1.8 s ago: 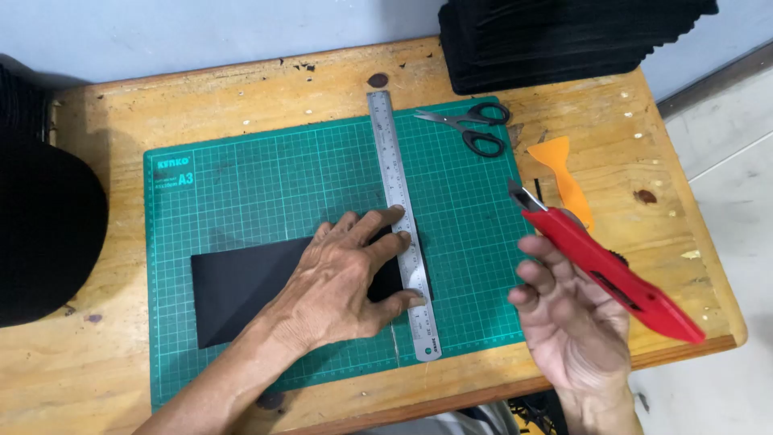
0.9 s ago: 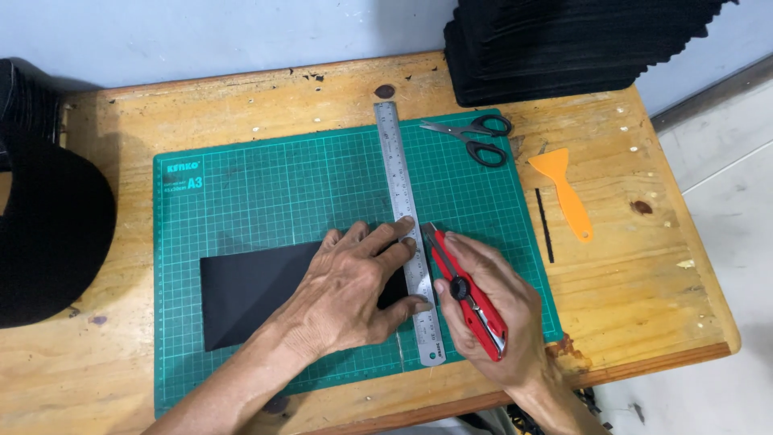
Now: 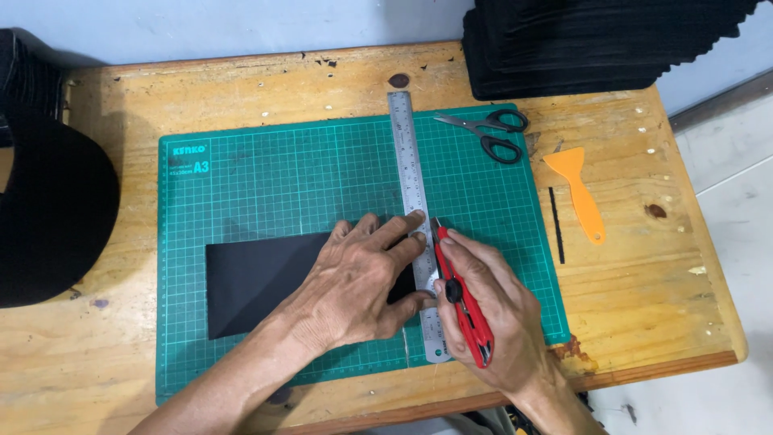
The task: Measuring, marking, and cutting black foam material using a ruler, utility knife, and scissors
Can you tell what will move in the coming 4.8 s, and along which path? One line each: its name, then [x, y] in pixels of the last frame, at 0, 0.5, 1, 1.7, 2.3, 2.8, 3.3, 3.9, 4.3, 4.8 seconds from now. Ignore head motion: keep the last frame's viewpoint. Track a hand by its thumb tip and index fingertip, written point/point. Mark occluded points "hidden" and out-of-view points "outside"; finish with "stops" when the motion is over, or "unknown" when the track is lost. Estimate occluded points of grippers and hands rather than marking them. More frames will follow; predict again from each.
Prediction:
red utility knife: [461, 294] [465, 315] [469, 330] [475, 375] [507, 382] [471, 281] [457, 290] [463, 282] [458, 290] [467, 356]
right hand: [437, 285]/[440, 240] [442, 303]/[445, 263] [446, 320]/[444, 277] [455, 363]/[444, 317] [476, 371]/[468, 320] [443, 272]/[450, 230] [435, 282]/[435, 240] [437, 275]/[443, 231] [436, 283]/[437, 239] [449, 350]/[445, 294]

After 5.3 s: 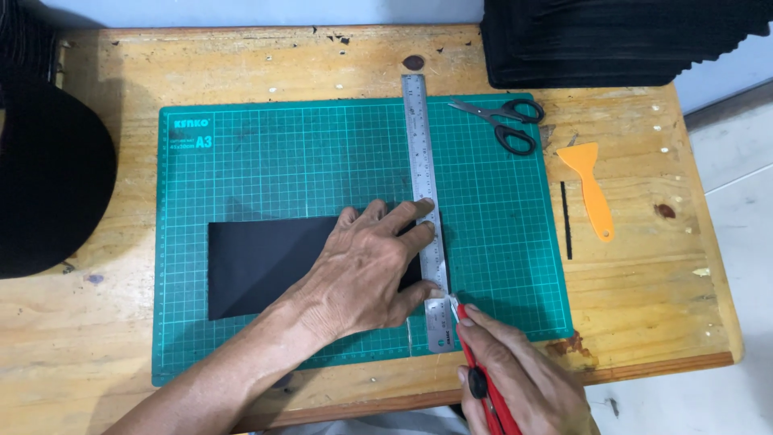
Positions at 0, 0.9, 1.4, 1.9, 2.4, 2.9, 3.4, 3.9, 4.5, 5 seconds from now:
red utility knife: [484, 381] [483, 280] [495, 280] [489, 297] [492, 359] [524, 346] [492, 359] [496, 392] [533, 256] [571, 248]
left hand: [436, 294]/[432, 232] [435, 293]/[434, 233] [439, 296]/[437, 231] [436, 293]/[434, 231] [441, 294]/[436, 230] [439, 296]/[435, 233] [439, 295]/[436, 229] [436, 294]/[436, 230] [427, 305]/[436, 209] [418, 297]/[405, 212]
right hand: [469, 364]/[457, 323] [455, 266]/[460, 224] [461, 268]/[468, 222] [459, 291]/[464, 241] [462, 342]/[467, 287] [492, 318]/[502, 277] [461, 341]/[467, 293] [473, 374]/[464, 329] [520, 261]/[504, 215] [479, 256]/[469, 250]

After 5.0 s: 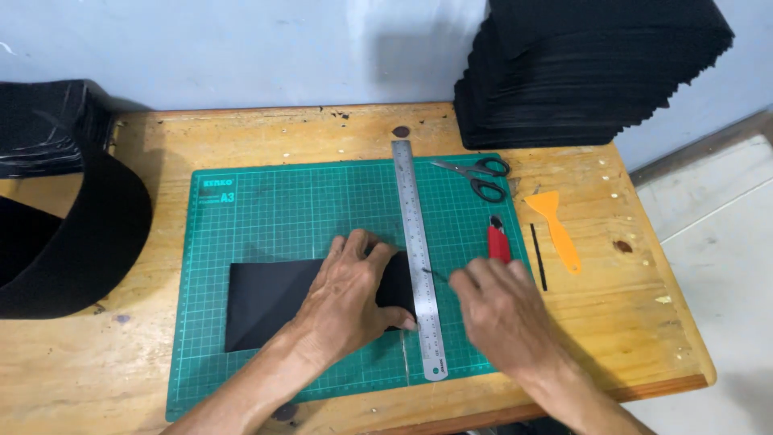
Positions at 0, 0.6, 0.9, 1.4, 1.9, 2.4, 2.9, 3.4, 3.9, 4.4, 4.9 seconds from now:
black foam rectangle: [302, 300] [310, 301] [325, 290] [299, 278] [302, 270] [294, 254] [301, 267] [304, 262] [305, 231] [261, 229] [315, 266]
steel ruler: [418, 255] [431, 242] stops
black-handled scissors: [473, 175] [473, 175] [473, 175] [469, 175] [468, 171] [466, 179] [455, 173] [436, 191] stops
orange plastic scraper: [554, 227] [554, 227] [554, 227] [554, 227] [554, 227] [554, 227] [554, 227] [548, 226] [543, 226] [539, 195] [532, 166]
thin black foam offcut: [436, 274] [465, 214] [465, 214] [465, 214] [465, 214] [465, 214] [480, 211] [492, 208] [496, 193] stops
left hand: [410, 328]/[395, 252] [405, 319]/[378, 255] [373, 259]/[366, 234] [336, 222]/[331, 217] [328, 208]/[323, 205] [307, 187]/[300, 190] [323, 204]/[313, 208] [365, 280]/[322, 210] [298, 231]/[306, 218] [250, 188]/[249, 157] [314, 222]/[289, 176]
right hand: [461, 289]/[452, 284] [476, 261]/[450, 248] [460, 247]/[454, 239] [482, 191]/[489, 173] [481, 182]/[487, 167] [482, 196]/[492, 174] [461, 196]/[477, 179] [478, 183]/[493, 172] [552, 245]/[591, 234] [575, 217]/[573, 222] [558, 196]/[568, 201]

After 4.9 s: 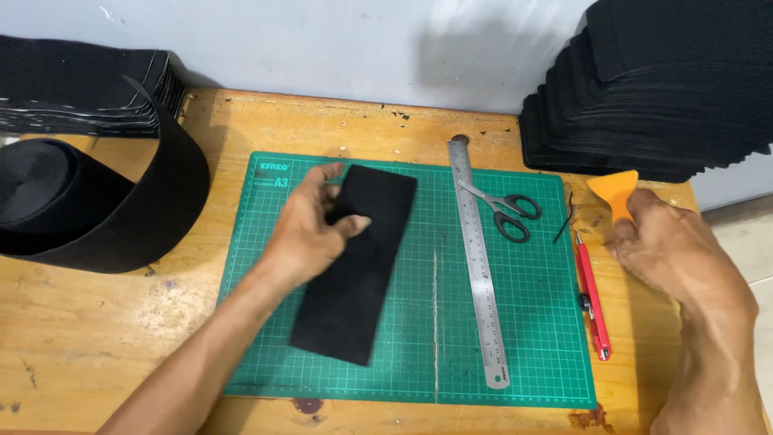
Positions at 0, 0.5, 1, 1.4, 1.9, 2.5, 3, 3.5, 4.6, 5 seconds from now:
black foam rectangle: [359, 265] [369, 269] [376, 274] [373, 273] [373, 275] [372, 280] [369, 277] [371, 277] [369, 276] [394, 297]
orange plastic scraper: [617, 198] [554, 191] [392, 255] [386, 181] [367, 174] [348, 169] [390, 185] [393, 148] [392, 301] [396, 268]
left hand: [365, 221]/[346, 170] [348, 262]/[346, 244] [356, 355]/[358, 310] [355, 356]/[357, 309] [357, 357]/[360, 308] [360, 360]/[359, 308] [359, 361]/[360, 308] [364, 366]/[357, 308] [342, 186]/[314, 176] [383, 347]/[386, 293]
right hand: [629, 231]/[638, 239] [572, 213]/[564, 180] [419, 290]/[410, 249] [413, 200]/[403, 186] [395, 193]/[399, 188] [393, 185]/[386, 181] [431, 209]/[426, 190] [405, 173]/[426, 145] [416, 311]/[426, 278] [433, 285]/[420, 247]

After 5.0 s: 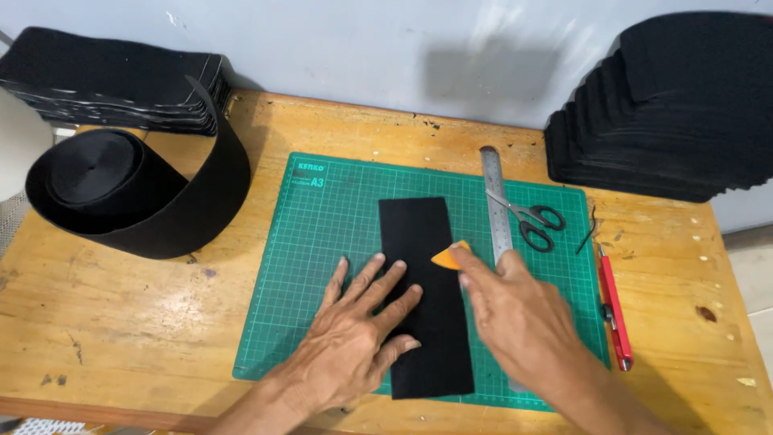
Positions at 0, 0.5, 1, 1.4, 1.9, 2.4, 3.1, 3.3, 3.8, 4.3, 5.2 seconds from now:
black foam rectangle: [425, 295] [425, 293] [426, 293] [426, 294] [428, 297] [426, 293] [417, 292] [413, 286] [420, 239] [442, 215] [398, 224]
orange plastic scraper: [452, 257] [429, 189] [413, 198] [395, 185] [383, 190] [411, 167] [616, 250] [633, 266] stops
left hand: [414, 341]/[418, 290] [407, 354]/[415, 304] [408, 351]/[415, 304] [409, 353]/[415, 306] [409, 354]/[415, 307] [408, 352]/[415, 304] [462, 263]/[401, 222] [448, 253]/[418, 210] [437, 192]/[440, 176] [447, 164]/[454, 156] [426, 174]/[425, 175]
right hand: [463, 285]/[450, 249] [447, 196]/[446, 202] [428, 213]/[431, 206] [413, 204]/[416, 199] [401, 205]/[404, 207] [434, 192]/[429, 176] [595, 252]/[627, 247] [522, 281]/[539, 253] [451, 264]/[451, 267] [455, 264]/[453, 234] [528, 229]/[539, 213]

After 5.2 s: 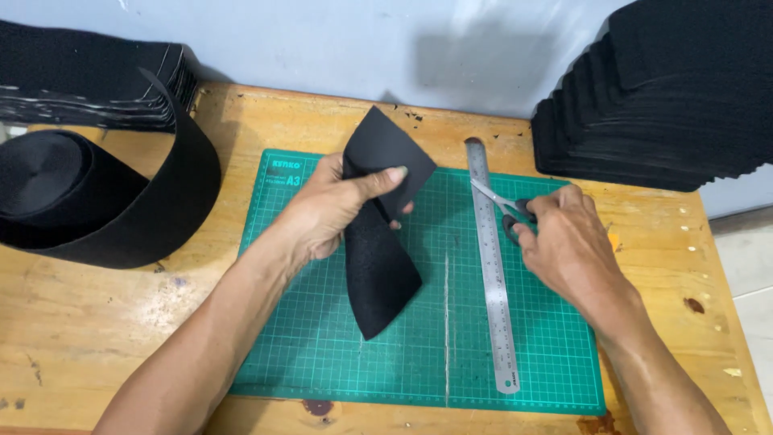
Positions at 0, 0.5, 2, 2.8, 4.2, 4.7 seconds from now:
black foam rectangle: [378, 227] [387, 232] [391, 234] [393, 232] [395, 241] [399, 246]
black-handled scissors: [512, 211] [476, 234] [466, 247] stops
left hand: [406, 173]/[406, 174] [431, 193]/[422, 164] [434, 197]/[416, 198] [435, 199]/[416, 185] [440, 203]/[422, 195] [444, 201]/[431, 199]
right hand: [516, 226]/[527, 209] [469, 264]/[475, 260] [463, 265]/[469, 287] [470, 267]/[467, 288] stops

